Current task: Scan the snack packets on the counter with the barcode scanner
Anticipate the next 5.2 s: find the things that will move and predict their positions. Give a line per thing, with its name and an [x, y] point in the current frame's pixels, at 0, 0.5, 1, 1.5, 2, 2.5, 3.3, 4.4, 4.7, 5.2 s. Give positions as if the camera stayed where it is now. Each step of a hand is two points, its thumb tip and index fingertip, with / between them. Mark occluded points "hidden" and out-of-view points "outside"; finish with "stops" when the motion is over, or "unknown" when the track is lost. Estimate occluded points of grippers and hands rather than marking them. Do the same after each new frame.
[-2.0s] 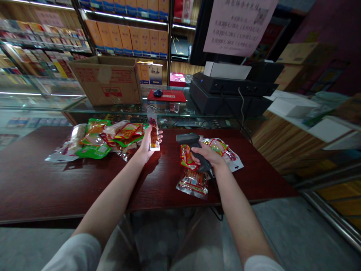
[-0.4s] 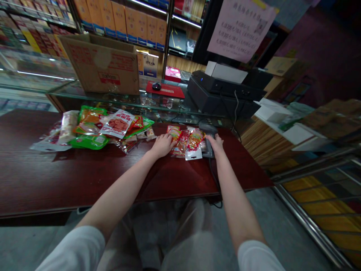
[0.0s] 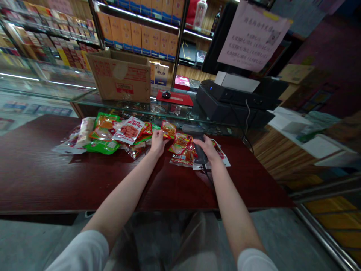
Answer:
gray barcode scanner: [199, 145] [191, 147] [197, 148] [202, 145] [209, 144] [205, 147] [204, 147] [213, 143] [209, 144] [193, 150]
small orange-red snack packet: [168, 129] [165, 126] [155, 116] [143, 126] stops
small orange-red snack packet: [180, 146] [180, 146] [180, 146] [180, 146] [181, 142] [169, 129] [139, 110] [124, 128] stops
small orange-red snack packet: [184, 139] [184, 139] [184, 139] [184, 139] [184, 139] [184, 139] [184, 139] [174, 140] [168, 129] [167, 126]
left hand: [162, 130]/[161, 133] [162, 132]/[158, 123] [148, 127]/[152, 114] [161, 131]/[161, 125] [181, 152]/[172, 143] [166, 136]/[164, 130] [139, 127]/[138, 113] [176, 150]/[168, 137] [171, 137]/[169, 124] [172, 138]/[167, 119]
right hand: [194, 140]/[194, 137] [186, 146]/[185, 145] [192, 143]/[191, 141] [198, 140]/[197, 141] [205, 138]/[205, 138] [201, 140]/[200, 139] [200, 140]/[199, 142] [209, 137]/[210, 137] [205, 138]/[205, 139] [187, 147]/[188, 146]

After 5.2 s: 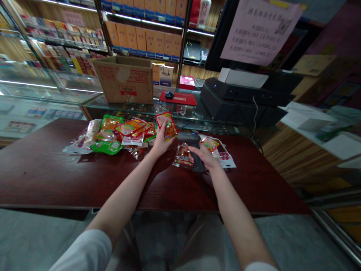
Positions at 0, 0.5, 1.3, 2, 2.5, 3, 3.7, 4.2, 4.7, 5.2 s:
gray barcode scanner: [195, 150] [203, 147] [214, 143] [210, 146] [196, 149] [203, 145] [232, 148] [223, 150] stops
small orange-red snack packet: [167, 126] [151, 117] [124, 133] stops
silver and red foil snack pouch: [184, 155] [184, 155] [192, 151] [175, 127] [167, 124] [163, 118] [131, 128] stops
small orange-red snack packet: [210, 143] [210, 143] [210, 143] [210, 143] [210, 143] [210, 143] [210, 143] [207, 148] [192, 149] [186, 141]
left hand: [173, 138]/[168, 120] [156, 130]/[152, 113] [184, 145]/[176, 144] [173, 130]/[166, 129] [162, 126]/[163, 126] [159, 123]/[158, 118] [186, 140]/[183, 134] [191, 144]/[189, 145] [187, 154]/[180, 150] unknown
right hand: [188, 147]/[189, 146] [197, 141]/[197, 144] [211, 136]/[208, 140] [205, 140]/[204, 141] [190, 149]/[191, 147] [197, 144]/[196, 146] [231, 142]/[227, 141] [221, 144]/[217, 142] [219, 144]/[215, 140] [218, 145]/[215, 141]

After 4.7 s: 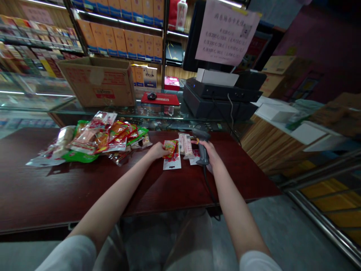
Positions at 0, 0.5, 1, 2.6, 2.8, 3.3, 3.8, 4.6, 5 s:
gray barcode scanner: [202, 146] [200, 145] [194, 152] [202, 146] [203, 147] [202, 148] [200, 150] [204, 146] [208, 146]
small orange-red snack packet: [170, 148] [163, 142] [156, 134] [96, 131] [96, 131] [96, 131] [96, 131] hidden hidden
white packet with dark snack: [172, 159] [172, 159] [172, 159] hidden [173, 154] [170, 145] [173, 148] [96, 134] [100, 131]
right hand: [198, 141]/[195, 138] [197, 142]/[194, 138] [188, 150]/[186, 148] [199, 142]/[196, 145] [199, 142]/[196, 145] [197, 144]/[194, 144] [195, 145]/[194, 147] [201, 141]/[198, 144] [204, 140]/[202, 142]

